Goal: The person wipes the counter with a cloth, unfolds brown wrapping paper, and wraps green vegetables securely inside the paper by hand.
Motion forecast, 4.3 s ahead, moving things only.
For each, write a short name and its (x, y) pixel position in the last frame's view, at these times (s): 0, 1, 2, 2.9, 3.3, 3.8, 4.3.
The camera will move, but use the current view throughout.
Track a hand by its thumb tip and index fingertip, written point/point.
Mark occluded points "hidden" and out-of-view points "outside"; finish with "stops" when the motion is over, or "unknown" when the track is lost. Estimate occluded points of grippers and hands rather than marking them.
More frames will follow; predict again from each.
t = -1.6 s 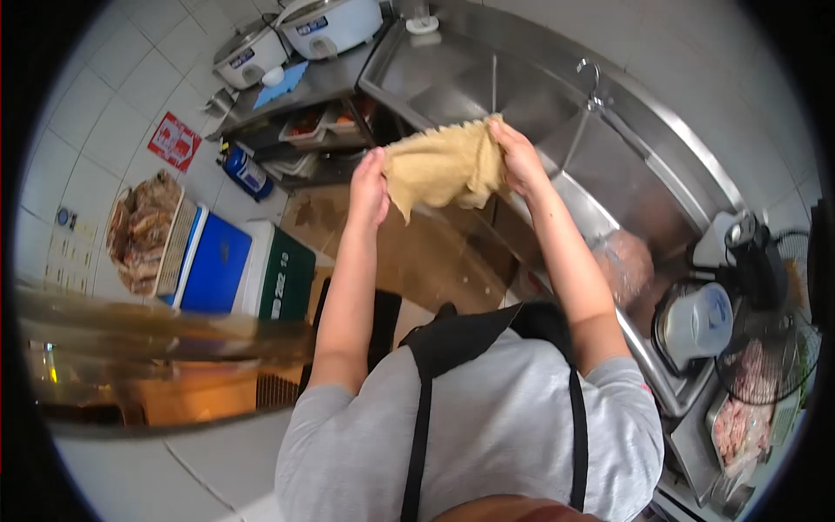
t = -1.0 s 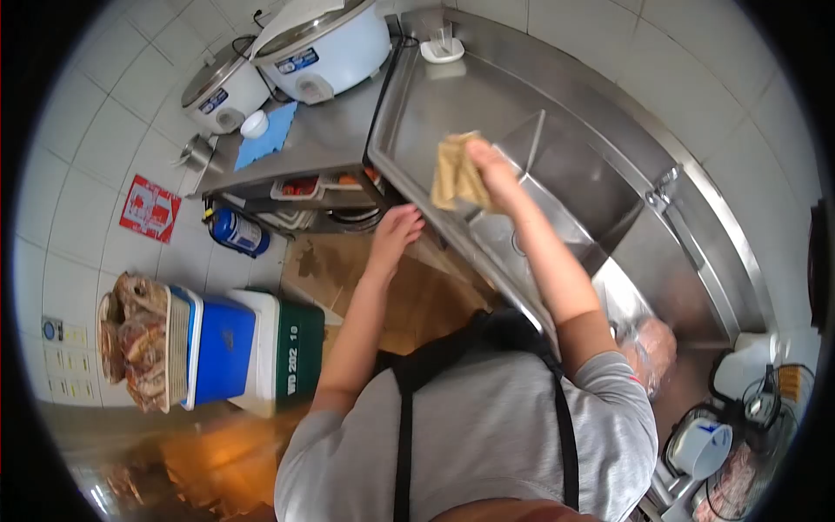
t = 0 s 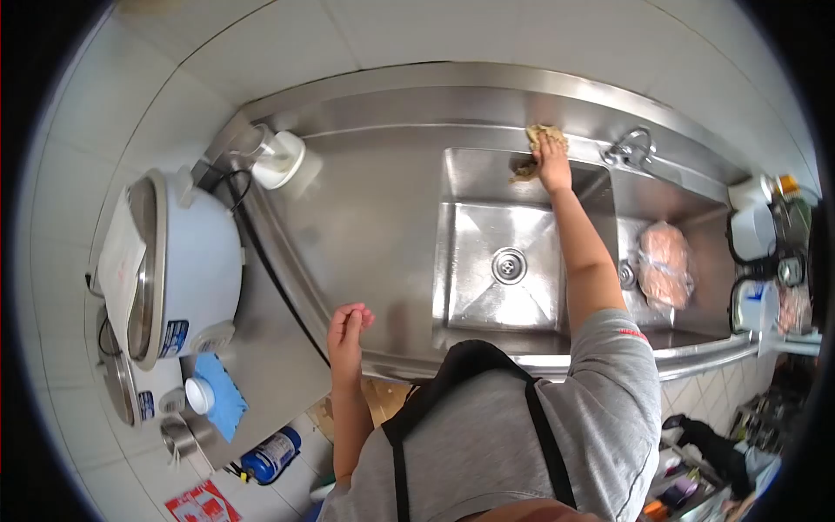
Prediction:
tan cleaning cloth: (544, 138) (587, 210) (608, 207) (611, 199) (600, 211) (587, 226) (617, 218)
left hand: (354, 312)/(361, 307) (581, 214)/(569, 198) (620, 169)/(617, 174) (597, 168)/(609, 174) (614, 186)/(619, 199) (586, 192)/(592, 200) (625, 180)/(622, 180)
right hand: (536, 150)/(542, 132) (591, 184)/(588, 180) (625, 183)/(613, 186) (631, 183)/(619, 174) (624, 181)/(617, 198) (607, 184)/(599, 184) (621, 197)/(613, 182)

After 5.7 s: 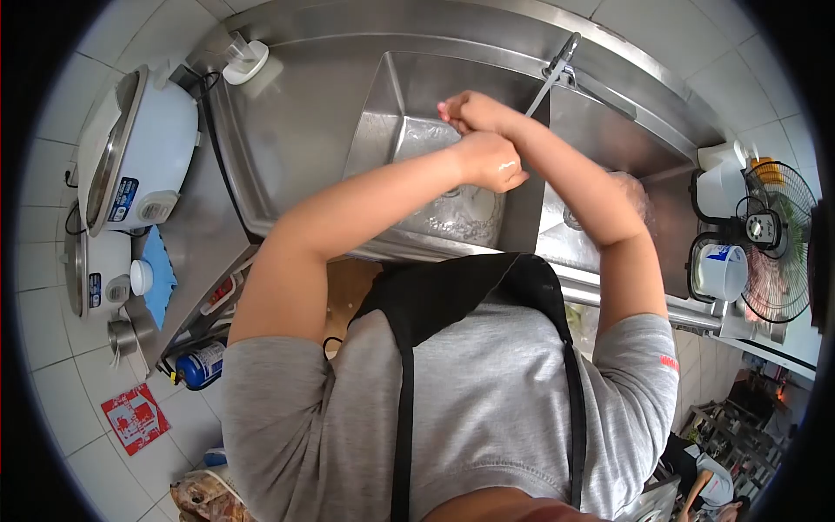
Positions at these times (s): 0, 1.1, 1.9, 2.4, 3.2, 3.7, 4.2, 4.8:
tan cleaning cloth: hidden (434, 172) (276, 235) (192, 309) (203, 246) (203, 223) stops
blue cloth: (158, 275) (158, 275) (158, 275) (158, 275) (158, 275) (156, 281) (166, 276) (135, 290)
stack of small white bowls: (140, 277) (140, 277) (140, 277) (140, 277) (140, 277) (140, 277) (136, 280) (118, 293)
left hand: (523, 178)/(496, 177) (426, 151)/(405, 121) (252, 233)/(259, 207) (186, 329)/(186, 313) (197, 271)/(192, 264) (165, 288)/(163, 289) (145, 302)/(144, 303) (131, 286)/(129, 283)
right hand: (436, 108)/(448, 121) (609, 62)/(609, 64) (236, 146)/(239, 150) (181, 271)/(183, 276) (214, 226)/(214, 223) (192, 237)/(188, 229) (139, 256)/(140, 255) (140, 268)/(134, 266)

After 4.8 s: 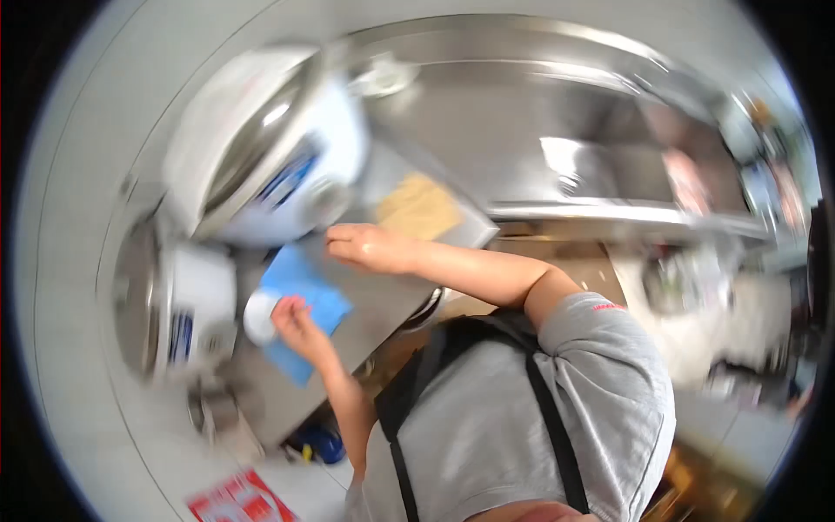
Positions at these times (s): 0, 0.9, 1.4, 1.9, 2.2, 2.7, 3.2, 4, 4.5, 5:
left hand: (295, 302)/(289, 299) (755, 320)/(753, 321) (771, 362)/(767, 363) (752, 351)/(748, 350) (743, 318)/(739, 314) (737, 324)/(736, 321) (731, 359)/(728, 358) (701, 348)/(699, 346) (670, 354)/(668, 348) (592, 405)/(595, 396)
right hand: (344, 259)/(332, 254) (745, 392)/(742, 397) (735, 412)/(732, 415) (697, 401)/(691, 404) (659, 408)/(652, 409) (664, 390)/(660, 385) (687, 404)/(680, 418) outside unknown

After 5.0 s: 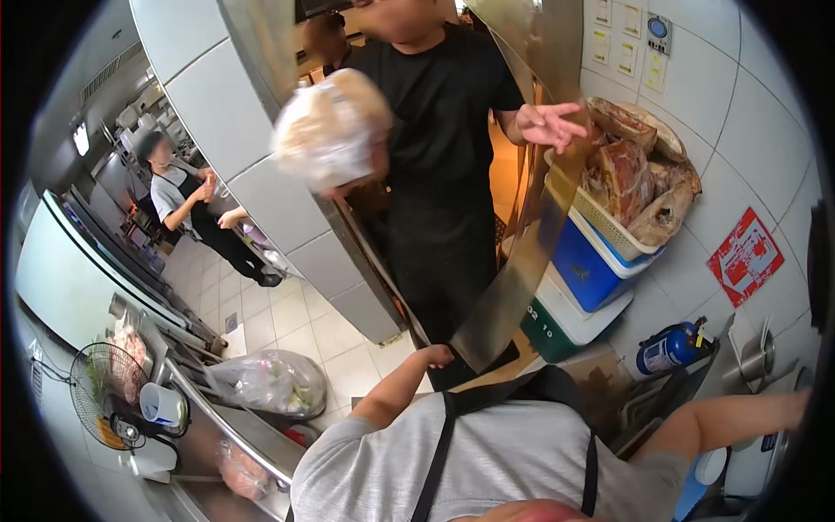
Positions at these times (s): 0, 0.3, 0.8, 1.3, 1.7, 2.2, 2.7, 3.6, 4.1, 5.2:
left hand: (454, 357)/(448, 364) (456, 382)/(448, 387) (432, 391)/(418, 397) outside outside outside outside outside outside outside

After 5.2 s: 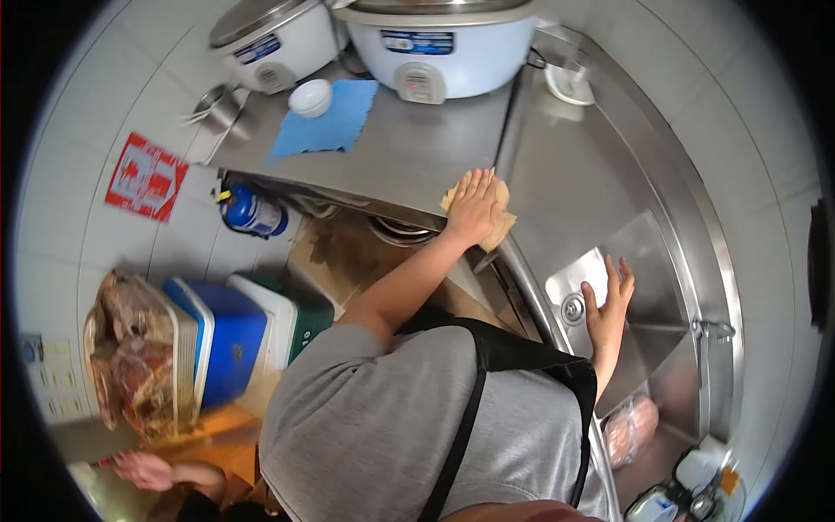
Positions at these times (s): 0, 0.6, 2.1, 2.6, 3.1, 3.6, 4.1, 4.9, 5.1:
tan cleaning cloth: (480, 210) (409, 142) stops
blue cloth: (326, 120) (326, 120) (321, 108) (316, 121) (295, 130) (311, 134) (218, 175) (257, 134) (255, 132)
stack of small white bowls: (311, 98) (311, 98) (311, 98) (311, 101) (457, 146) (466, 137) stops
left hand: (496, 204)/(491, 177) (387, 111)/(375, 93) (291, 119)/(285, 116) (284, 147)/(283, 138) (292, 126)/(291, 125) (295, 107)/(292, 106) (200, 178)/(200, 174) (254, 157)/(256, 152) (270, 141)/(271, 135)
right hand: (588, 284)/(609, 257) (413, 166)/(418, 146) (338, 134)/(339, 127) (313, 96)/(331, 99) (469, 155)/(467, 161) (368, 103)/(370, 88) (245, 177)/(251, 165) (332, 158)/(331, 148) (306, 153)/(310, 143)

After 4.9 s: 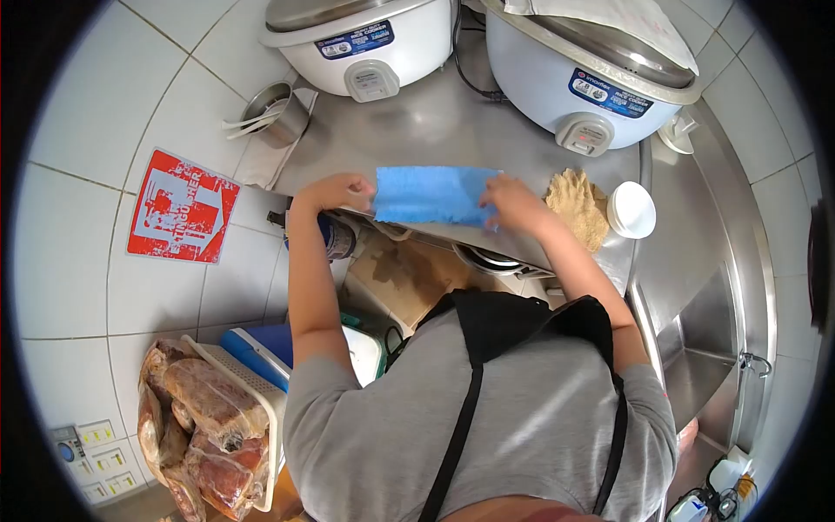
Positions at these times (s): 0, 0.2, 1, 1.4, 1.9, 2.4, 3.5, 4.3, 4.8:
tan cleaning cloth: (578, 207) (578, 207) (578, 207) (578, 207) (578, 207) (578, 207) (512, 204) (428, 199) (530, 210)
blue cloth: (432, 196) (438, 200) (461, 113) (485, 128) stops
stack of small white bowls: (631, 210) (631, 210) (631, 210) (633, 216) (474, 115) (468, 105) stops
black power cord with plug: (457, 59) (457, 59) (457, 59) (447, 34) outside outside stops
left hand: (367, 198)/(367, 189) (391, 178)/(391, 169) (465, 102)/(446, 95) (468, 63)/(467, 72) outside (519, 45)/(499, 52) (536, 224)/(535, 193) (458, 210)/(448, 183) (548, 234)/(553, 207)
right hand: (489, 215)/(485, 200) (455, 205)/(454, 188) (504, 145)/(505, 122) (650, 224)/(647, 225) (501, 118)/(496, 122) (516, 178)/(518, 177) (554, 397)/(552, 400) (647, 365)/(640, 366) (746, 473)/(763, 433)

